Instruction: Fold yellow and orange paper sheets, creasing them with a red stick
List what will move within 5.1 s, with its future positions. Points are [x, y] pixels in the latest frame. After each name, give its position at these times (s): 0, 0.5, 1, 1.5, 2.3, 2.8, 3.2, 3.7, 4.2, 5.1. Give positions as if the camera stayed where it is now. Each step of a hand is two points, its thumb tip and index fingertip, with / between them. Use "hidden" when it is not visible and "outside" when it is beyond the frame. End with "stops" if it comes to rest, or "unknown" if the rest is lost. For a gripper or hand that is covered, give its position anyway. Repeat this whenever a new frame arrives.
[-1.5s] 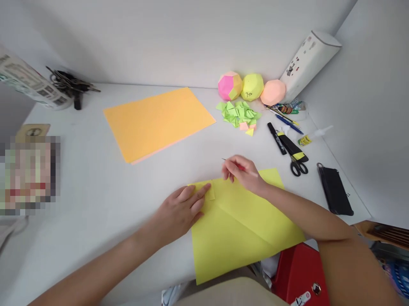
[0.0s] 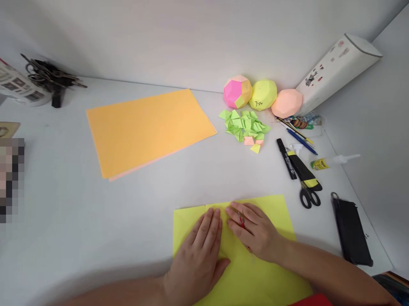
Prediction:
right hand: [238, 227]/[227, 222] [239, 227]/[226, 223] [238, 228]/[226, 223] [237, 227]/[226, 225] [235, 229]/[230, 229] stops

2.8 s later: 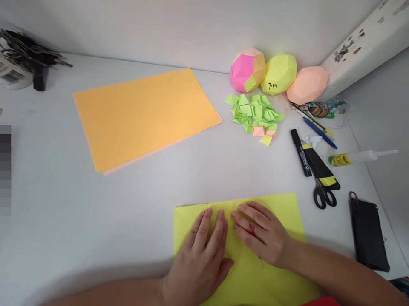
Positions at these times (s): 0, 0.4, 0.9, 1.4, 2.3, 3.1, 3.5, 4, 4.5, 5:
left hand: [232, 255]/[228, 223] [231, 254]/[226, 222] [231, 253]/[226, 223] [230, 253]/[225, 223] [231, 254]/[224, 223] [236, 264]/[231, 222] [238, 265]/[231, 222] [239, 270]/[231, 222] [238, 278]/[231, 223] [239, 281]/[232, 221]

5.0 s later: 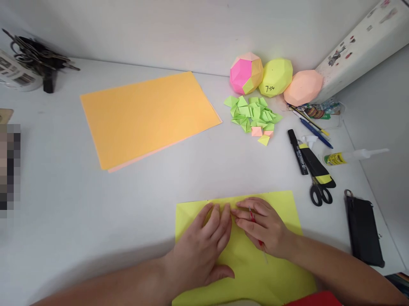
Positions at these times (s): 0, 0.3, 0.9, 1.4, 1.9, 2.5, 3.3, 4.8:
thin red stick (pen refill): [257, 230] [257, 231] [257, 231] [257, 230] [258, 231] [262, 206] stops
left hand: [238, 274]/[231, 218] [235, 283]/[232, 218] [234, 289]/[233, 218] [233, 291]/[233, 217] [233, 289]/[234, 217] [234, 289]/[233, 218] [236, 270]/[232, 218] [236, 272]/[233, 219]
right hand: [245, 222]/[235, 225] [245, 224]/[234, 224] [245, 223]/[234, 224] [245, 223]/[234, 225] [245, 222]/[234, 224] [246, 196]/[239, 200] [241, 199]/[252, 206] [241, 198]/[250, 206]

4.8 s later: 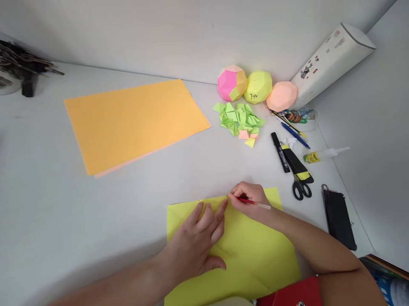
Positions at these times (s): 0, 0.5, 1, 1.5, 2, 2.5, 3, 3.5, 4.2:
large yellow paper sheet: [229, 246] [229, 246] [231, 246] [229, 242] [227, 233] [219, 204] stops
thin red stick (pen refill): [249, 202] [254, 186] [277, 245] [258, 249] [255, 238] [244, 204] [206, 224] [204, 228] [203, 234]
small folded yellow paper square: [220, 207] [220, 207] [220, 209] [216, 219] [211, 214] [190, 224] [176, 225] [172, 226] [172, 236]
left hand: [228, 267]/[224, 216] [227, 261]/[223, 216] [225, 253]/[224, 215] [220, 287]/[225, 232] [211, 279]/[218, 227] [166, 242]/[192, 230] [158, 235]/[171, 226] [156, 235]/[170, 229] [162, 242]/[172, 227]
right hand: [230, 195]/[238, 203] [239, 181]/[243, 186] [262, 236]/[255, 220] [246, 246]/[242, 228] [241, 234]/[239, 218] [235, 199]/[233, 191] [195, 234]/[187, 232] [194, 236]/[186, 239] [194, 242]/[185, 249]

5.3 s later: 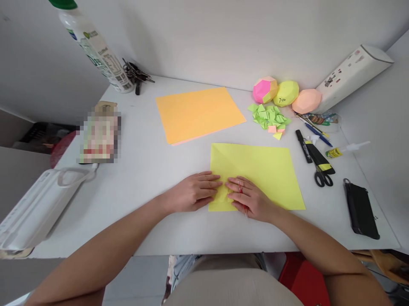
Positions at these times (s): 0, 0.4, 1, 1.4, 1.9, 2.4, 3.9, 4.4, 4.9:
thin red stick (pen refill): [242, 196] [241, 199] [241, 198] [241, 197] [241, 198] [242, 204] [244, 203] [244, 202] [241, 207]
left hand: [214, 198]/[220, 197] [215, 201]/[221, 197] [216, 200]/[218, 198] [215, 200]/[218, 198] [215, 200]/[218, 200] [214, 202]/[215, 204] stops
right hand: [233, 201]/[227, 200] [234, 202]/[227, 204] [235, 202]/[228, 205] [235, 202]/[228, 204] [234, 203]/[228, 206] [233, 208]/[229, 210] stops

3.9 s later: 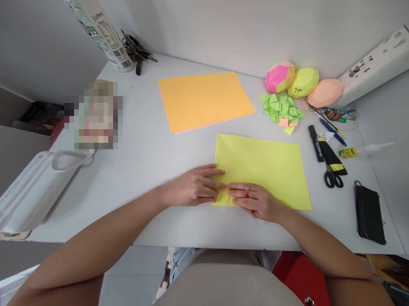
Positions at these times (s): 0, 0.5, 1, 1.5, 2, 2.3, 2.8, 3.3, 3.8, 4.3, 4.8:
left hand: [217, 199]/[217, 201] [217, 199]/[216, 201] [218, 198]/[216, 200] [216, 198]/[217, 188] [215, 199]/[212, 189] [216, 196]/[212, 189] [206, 228]/[213, 193] stops

